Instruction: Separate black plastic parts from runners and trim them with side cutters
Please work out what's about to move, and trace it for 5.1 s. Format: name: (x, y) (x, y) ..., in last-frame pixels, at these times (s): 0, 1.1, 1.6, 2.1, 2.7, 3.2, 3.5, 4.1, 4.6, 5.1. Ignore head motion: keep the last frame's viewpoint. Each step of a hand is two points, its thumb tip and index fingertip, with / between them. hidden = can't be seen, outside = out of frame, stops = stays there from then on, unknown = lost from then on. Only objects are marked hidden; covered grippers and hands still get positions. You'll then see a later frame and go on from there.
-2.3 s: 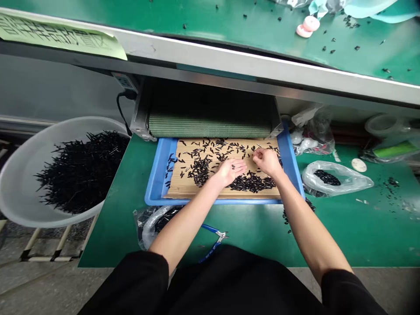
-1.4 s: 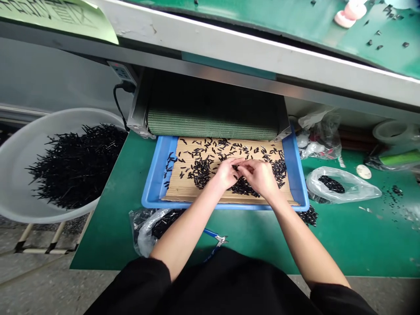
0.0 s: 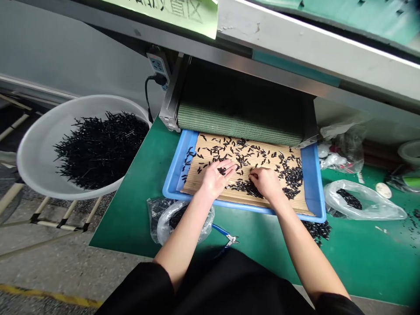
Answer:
handful of small black plastic parts: (222, 171) (222, 173) (226, 173) (226, 174) (222, 174) (218, 168) (215, 146) (216, 149) (227, 150) (229, 152)
left hand: (219, 162)/(229, 159) (223, 166)/(231, 163) (228, 166)/(234, 163) (229, 164)/(234, 164) (221, 161)/(227, 161) (212, 154)/(218, 154) (208, 134)/(213, 134) (211, 137)/(216, 136) (224, 142)/(231, 138) (224, 144)/(233, 140)
right hand: (253, 175)/(252, 177) (242, 176)/(240, 180) (257, 171)/(257, 172) (246, 181)/(244, 182) (251, 173)/(248, 173) (261, 149)/(252, 150) (268, 142)/(257, 137) (262, 141)/(258, 141) (255, 142)/(258, 141) (253, 142)/(256, 142)

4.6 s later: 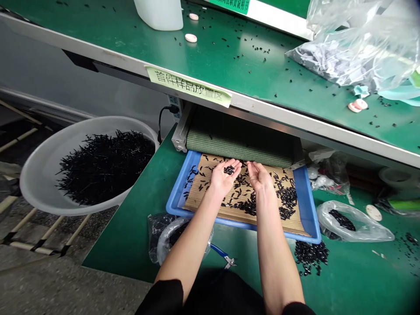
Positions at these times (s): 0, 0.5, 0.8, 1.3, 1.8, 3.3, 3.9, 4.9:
handful of small black plastic parts: (229, 170) (230, 172) (231, 174) (228, 177) (213, 183) (188, 223) (195, 208) (192, 210)
left hand: (226, 162)/(233, 159) (226, 165)/(234, 161) (227, 168)/(235, 164) (225, 170)/(233, 166) (211, 175)/(218, 171) (187, 211)/(188, 214) (194, 199)/(195, 198) (191, 200)/(196, 196)
right hand: (253, 163)/(255, 163) (251, 163)/(254, 163) (238, 173)/(235, 170) (247, 165)/(249, 162) (247, 171)/(245, 170) (186, 189)/(187, 190) (224, 188)/(221, 189) (216, 192)/(214, 193)

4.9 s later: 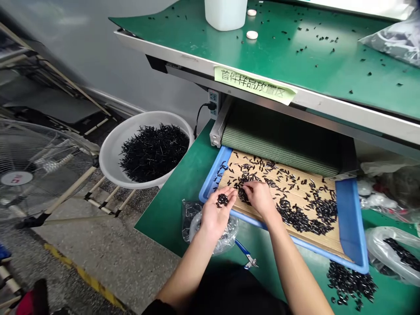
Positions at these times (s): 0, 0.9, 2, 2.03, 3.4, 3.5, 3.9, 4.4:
handful of small black plastic parts: (222, 200) (231, 185) (248, 187) (249, 187) (251, 189) stops
left hand: (222, 191)/(227, 188) (232, 174)/(236, 175) (252, 181)/(255, 180) (254, 181)/(257, 181) (252, 177)/(257, 179) stops
right hand: (244, 187)/(242, 188) (247, 195)/(248, 199) (281, 202)/(280, 203) (281, 202)/(280, 203) (266, 199)/(266, 197) (267, 194)/(264, 191) (278, 205)/(278, 207) (278, 200)/(279, 203)

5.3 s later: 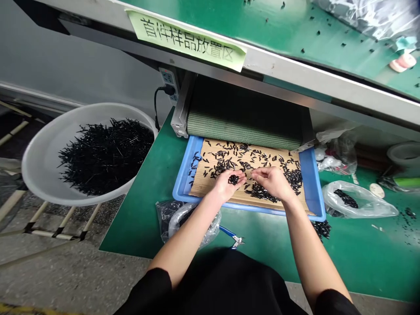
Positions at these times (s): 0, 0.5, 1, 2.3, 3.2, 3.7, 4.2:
handful of small black plastic parts: (234, 179) (233, 179) (223, 178) (214, 175) (213, 183) (211, 184) hidden
left hand: (234, 167)/(239, 169) (236, 170)/(239, 170) (220, 165)/(225, 166) (209, 165)/(213, 164) (205, 173)/(208, 173) (206, 175)/(209, 178) unknown
right hand: (255, 178)/(252, 178) (257, 190)/(255, 191) (244, 171)/(241, 172) (235, 168)/(232, 170) (224, 175)/(221, 175) unknown

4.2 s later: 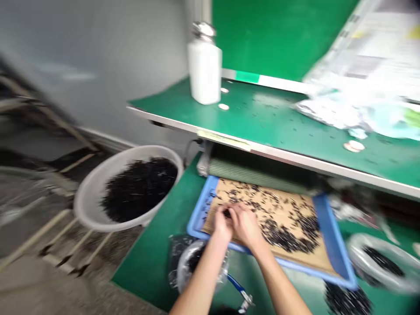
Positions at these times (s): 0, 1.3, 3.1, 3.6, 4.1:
handful of small black plastic parts: hidden (220, 211) (229, 212) stops
right hand: (242, 209)/(237, 210) (244, 207)/(242, 210) (250, 187)/(249, 189) (259, 213)/(260, 205) (257, 226)/(261, 204)

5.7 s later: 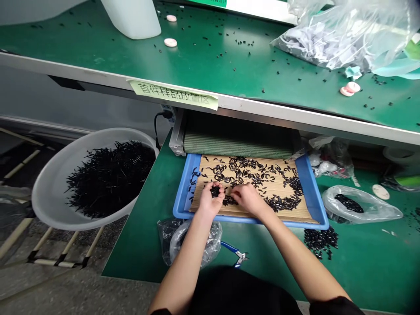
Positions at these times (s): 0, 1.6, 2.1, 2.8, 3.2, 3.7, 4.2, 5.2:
handful of small black plastic parts: (215, 191) (214, 191) (221, 189) (231, 187) (235, 186) (234, 186) (233, 184) (239, 186)
left hand: (213, 178)/(218, 179) (208, 179)/(213, 178) (217, 177)/(222, 177) (225, 175)/(230, 175) (230, 174)/(234, 174) (229, 174)/(233, 173) (228, 173)/(232, 173) (236, 172)/(241, 172)
right hand: (233, 194)/(231, 197) (231, 199)/(229, 204) (239, 184)/(234, 183) (249, 179)/(247, 181) (250, 179)/(248, 179) (262, 179)/(259, 179) (266, 175)/(264, 173) (246, 187)/(242, 185)

